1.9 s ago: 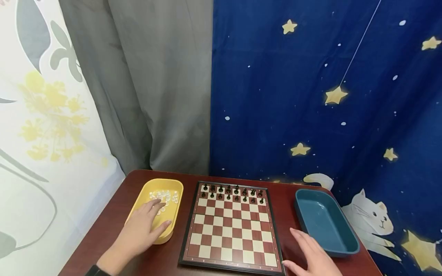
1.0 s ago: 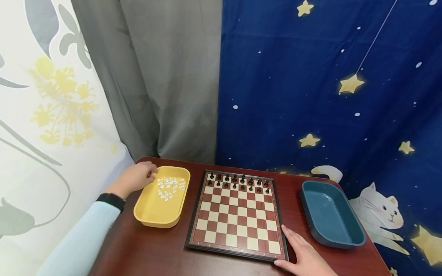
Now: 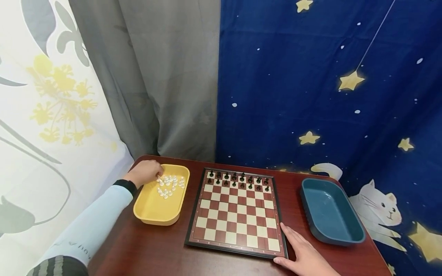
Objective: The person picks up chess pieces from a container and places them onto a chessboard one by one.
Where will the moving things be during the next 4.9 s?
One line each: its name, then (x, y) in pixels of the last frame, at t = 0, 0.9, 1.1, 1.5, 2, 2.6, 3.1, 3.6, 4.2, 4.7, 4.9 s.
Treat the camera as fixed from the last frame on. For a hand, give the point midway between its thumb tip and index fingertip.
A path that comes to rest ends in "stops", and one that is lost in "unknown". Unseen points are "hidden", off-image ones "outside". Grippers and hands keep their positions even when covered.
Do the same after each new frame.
white chess rook: (159, 180) (180, 193) (189, 207) (200, 225) (200, 230) stops
left hand: (161, 177) (185, 193) (195, 206) (205, 223) (205, 230) (205, 227) (179, 183) (164, 176) (164, 181) stops

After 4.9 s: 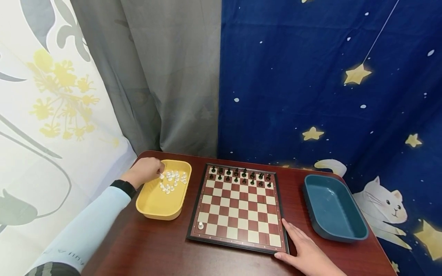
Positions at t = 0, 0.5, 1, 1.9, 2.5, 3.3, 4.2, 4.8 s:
white chess knight: (162, 176) (180, 178) (206, 206) (211, 228) stops
left hand: (164, 175) (183, 179) (211, 206) (216, 228) (214, 214) (188, 168) (187, 173) (187, 172)

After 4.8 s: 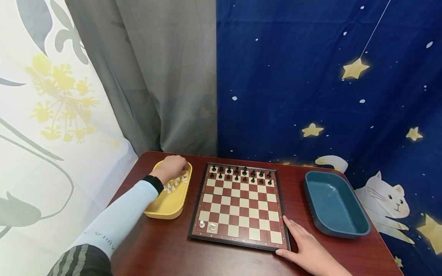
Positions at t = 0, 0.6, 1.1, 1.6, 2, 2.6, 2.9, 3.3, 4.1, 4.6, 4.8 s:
white chess bishop: hidden hidden hidden hidden (173, 174) (173, 174) (173, 172) (177, 164) (221, 216) (223, 227) (223, 228)
left hand: (188, 172) (189, 173) (189, 174) (183, 168) (176, 169) (175, 169) (175, 169) (181, 164) (224, 215) (228, 227) (229, 227)

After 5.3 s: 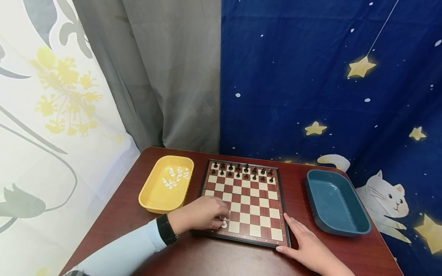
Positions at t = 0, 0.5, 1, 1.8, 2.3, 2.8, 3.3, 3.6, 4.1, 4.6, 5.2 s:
white chess queen: hidden hidden (172, 174) (172, 173) (170, 170) (174, 170) (204, 189) (221, 203) (234, 226) stops
left hand: (229, 221) (211, 190) (177, 162) (175, 172) (174, 167) (178, 168) (209, 187) (226, 201) (242, 225) stops

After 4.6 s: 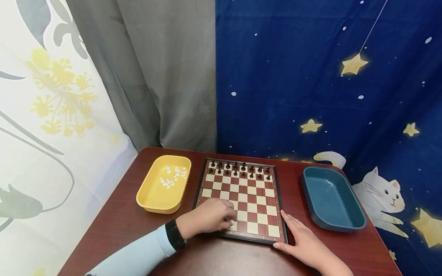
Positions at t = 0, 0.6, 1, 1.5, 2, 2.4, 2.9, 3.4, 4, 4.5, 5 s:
white chess king: hidden hidden hidden hidden hidden hidden hidden (173, 170) (177, 170) (195, 167) (235, 199)
left hand: (238, 223) (237, 220) (212, 184) (179, 161) (174, 161) (174, 163) (173, 163) (179, 169) (180, 168) (198, 166) (239, 198)

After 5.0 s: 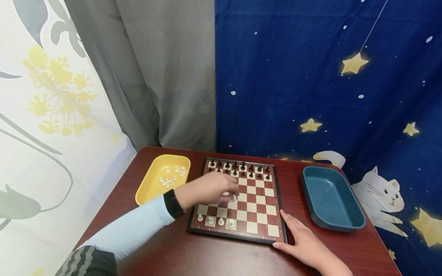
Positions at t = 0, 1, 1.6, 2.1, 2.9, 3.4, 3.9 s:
white chess king: (234, 199) (242, 224) stops
left hand: (238, 198) (247, 223) (243, 214) (217, 180) (179, 161) (173, 161) (174, 162)

